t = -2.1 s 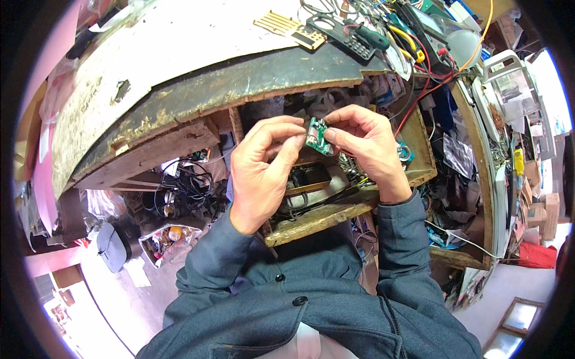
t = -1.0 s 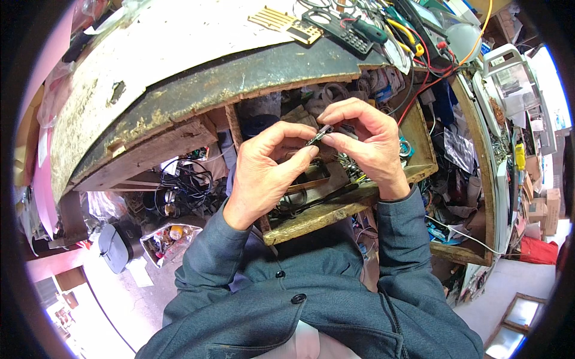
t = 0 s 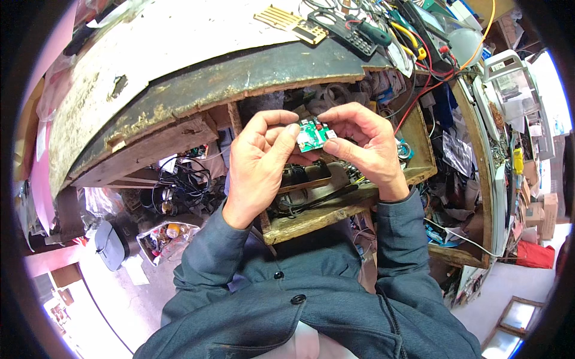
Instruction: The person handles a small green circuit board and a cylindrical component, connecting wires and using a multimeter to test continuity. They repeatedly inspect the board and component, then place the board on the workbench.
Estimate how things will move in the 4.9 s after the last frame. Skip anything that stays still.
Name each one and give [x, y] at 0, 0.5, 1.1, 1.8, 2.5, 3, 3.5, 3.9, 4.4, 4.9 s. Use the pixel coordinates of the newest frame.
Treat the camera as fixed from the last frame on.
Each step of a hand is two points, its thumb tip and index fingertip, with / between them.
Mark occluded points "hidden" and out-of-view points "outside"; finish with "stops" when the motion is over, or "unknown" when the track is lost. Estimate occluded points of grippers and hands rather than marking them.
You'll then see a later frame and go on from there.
small green circuit board: [314, 135] [317, 136] [315, 134] [312, 135] [311, 135] [311, 136] [321, 131] [326, 133] [318, 130] [312, 131]
left hand: [294, 126]/[298, 117] [296, 127]/[299, 119] [296, 126]/[300, 112] [295, 129]/[298, 110] [296, 128]/[297, 109] [294, 126]/[296, 108] [307, 138]/[310, 129] [313, 149]/[314, 133] [306, 140]/[309, 131] [303, 135]/[304, 127]

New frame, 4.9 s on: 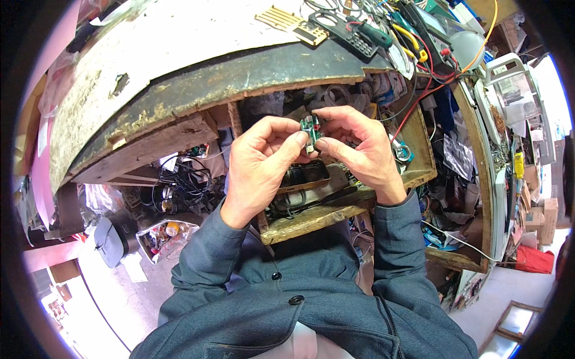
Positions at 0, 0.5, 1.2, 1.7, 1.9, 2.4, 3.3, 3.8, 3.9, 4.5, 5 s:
left hand: [301, 137]/[302, 128] [295, 130]/[297, 112] [291, 128]/[300, 118] [293, 128]/[301, 117] [293, 128]/[301, 117] [295, 132]/[300, 115] [295, 133]/[302, 117] [295, 133]/[301, 117] [295, 133]/[301, 117] [302, 138]/[300, 114] [313, 151]/[312, 130]
right hand: [319, 141]/[318, 115] [318, 149]/[319, 113] [317, 147]/[320, 123] [320, 151]/[321, 123] [317, 151]/[321, 124] [317, 155]/[322, 117] [319, 152]/[322, 118] [320, 147]/[322, 123] [320, 148]/[322, 123] [319, 146]/[320, 119] [324, 137]/[324, 114]

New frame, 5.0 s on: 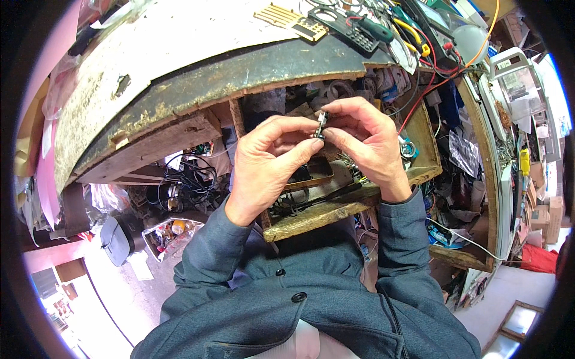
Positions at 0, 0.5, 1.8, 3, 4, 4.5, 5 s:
left hand: [316, 147]/[314, 127] [320, 155]/[319, 129] [318, 153]/[317, 130] [303, 132]/[306, 115] [311, 143]/[315, 123] [312, 145]/[320, 126] [305, 141]/[309, 127]
right hand: [326, 134]/[326, 110] [335, 132]/[334, 117] [332, 132]/[330, 119] [331, 125]/[326, 113] [329, 127]/[331, 125] [333, 129]/[335, 122] [331, 131]/[330, 112]

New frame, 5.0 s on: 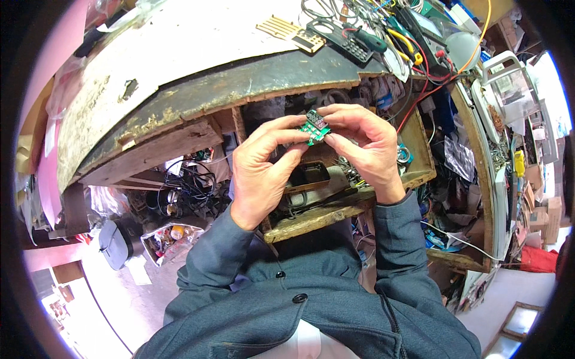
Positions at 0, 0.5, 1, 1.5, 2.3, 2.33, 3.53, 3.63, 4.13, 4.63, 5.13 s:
small green circuit board: [314, 127] [305, 129] [297, 136] [296, 137] [298, 134] [298, 135] [294, 139] stops
left hand: [303, 147]/[307, 134] [290, 125]/[292, 111] [281, 116]/[282, 107] [274, 121]/[280, 115] [283, 140]/[272, 125] [283, 140]/[273, 127] [281, 141]/[274, 132] [281, 141]/[274, 132] [283, 142]/[277, 134] [285, 143]/[277, 133] [283, 142]/[279, 129]
right hand: [328, 137]/[327, 119] [317, 127]/[306, 119] [309, 142]/[288, 120] [309, 149]/[288, 121] [308, 149]/[293, 119] [308, 150]/[293, 119] [311, 156]/[288, 124] [311, 157]/[288, 124] [310, 155]/[289, 126] [310, 157]/[288, 124] [312, 150]/[288, 126]

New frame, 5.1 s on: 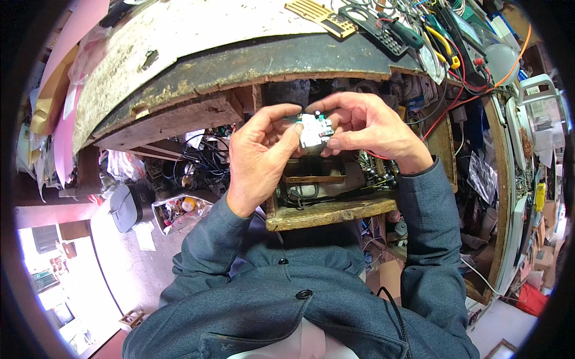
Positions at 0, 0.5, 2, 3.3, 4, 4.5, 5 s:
left hand: [301, 128]/[298, 114] [302, 140]/[303, 127] [312, 154]/[294, 110] [315, 148]/[310, 126] [303, 140]/[309, 136] stops
right hand: [330, 142]/[309, 112] [328, 142]/[309, 119] [325, 129]/[310, 117] [327, 118]/[317, 115] [325, 120]/[322, 121] [323, 121]/[319, 121] [322, 120]/[315, 116]

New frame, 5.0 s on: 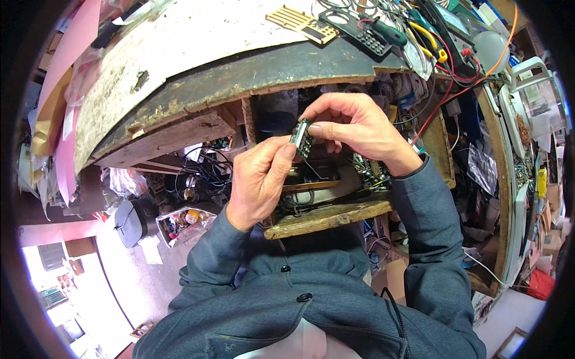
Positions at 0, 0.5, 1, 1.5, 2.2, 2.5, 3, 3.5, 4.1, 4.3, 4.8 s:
small green circuit board: [302, 138] [303, 137] [304, 134] [304, 140] [306, 143] [307, 143] [310, 149] [315, 152] [309, 151] [308, 156] [317, 144]
left hand: [294, 148]/[297, 142] [299, 150]/[300, 140] [304, 151]/[296, 137] [304, 156]/[295, 132] [303, 158]/[298, 136] [303, 156]/[298, 137] [301, 147]/[299, 139] [303, 149]/[303, 142] [295, 150]/[297, 145] [297, 150]/[297, 145] [306, 136]/[306, 132]
right hand: [312, 128]/[305, 124] [313, 133]/[305, 123] [307, 155]/[298, 120] [307, 159]/[299, 126] [309, 164]/[305, 129] [309, 163]/[306, 130] [317, 167]/[307, 134] [319, 169]/[309, 137] [316, 171]/[308, 137] [316, 172]/[309, 139] [320, 164]/[317, 129]

